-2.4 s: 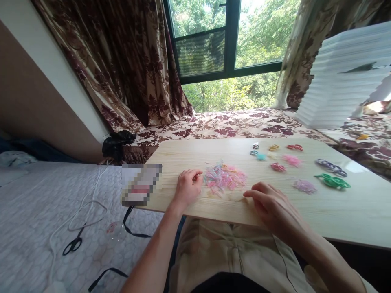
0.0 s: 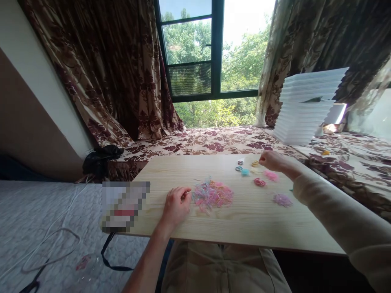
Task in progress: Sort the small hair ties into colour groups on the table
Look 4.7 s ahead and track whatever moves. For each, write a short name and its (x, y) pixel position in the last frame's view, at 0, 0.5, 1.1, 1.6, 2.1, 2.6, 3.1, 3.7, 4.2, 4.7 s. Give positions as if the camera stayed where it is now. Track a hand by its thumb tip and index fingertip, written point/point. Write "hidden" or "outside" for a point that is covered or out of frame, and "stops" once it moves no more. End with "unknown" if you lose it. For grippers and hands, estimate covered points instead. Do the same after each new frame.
small pale yellow hair tie: hidden hidden hidden (223, 205) (222, 206) (220, 208) (221, 210) (224, 212) stops
right hand: (256, 157)/(257, 160) (255, 163)/(257, 160) (244, 193)/(241, 197) (228, 205)/(221, 205) (225, 207)/(221, 210) (227, 209)/(219, 209) (227, 209)/(221, 211) (227, 210)/(224, 214) stops

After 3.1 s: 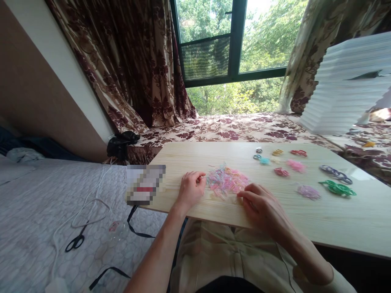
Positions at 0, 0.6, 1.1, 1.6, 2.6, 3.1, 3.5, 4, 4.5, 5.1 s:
small pale yellow hair tie: (238, 196) (240, 199) (241, 197) (239, 200) (286, 156) (281, 157) hidden hidden hidden hidden
right hand: (244, 196)/(237, 198) (243, 197)/(240, 201) (243, 195)/(242, 203) (242, 197)/(241, 202) (284, 153)/(290, 159) (277, 156)/(280, 152) (285, 145)/(287, 150) (256, 192)/(246, 191) (258, 198)/(243, 195) (261, 196)/(250, 196)

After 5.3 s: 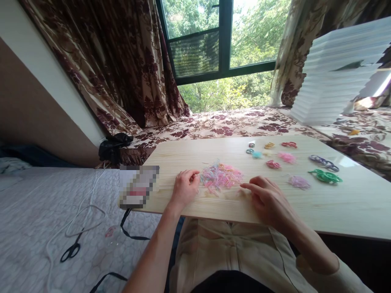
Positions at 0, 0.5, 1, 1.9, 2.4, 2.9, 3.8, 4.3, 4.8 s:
small lilac hair tie: hidden hidden (227, 181) (240, 182) (255, 189) (283, 184) (284, 175) hidden hidden
right hand: (254, 191)/(239, 185) (245, 187)/(236, 184) (232, 182)/(228, 183) (242, 181)/(240, 186) (258, 188)/(255, 191) (287, 182)/(282, 185) (289, 176)/(277, 175) (259, 191)/(244, 189) (245, 195)/(231, 196)

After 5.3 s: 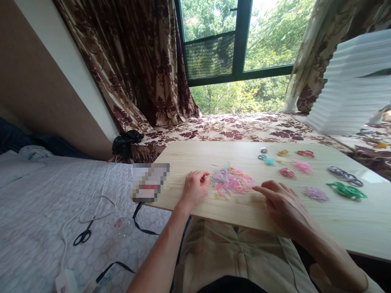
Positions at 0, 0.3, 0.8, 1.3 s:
right hand: (267, 195)/(251, 188) (263, 198)/(246, 194) (268, 200)/(251, 192) (253, 195)/(249, 196)

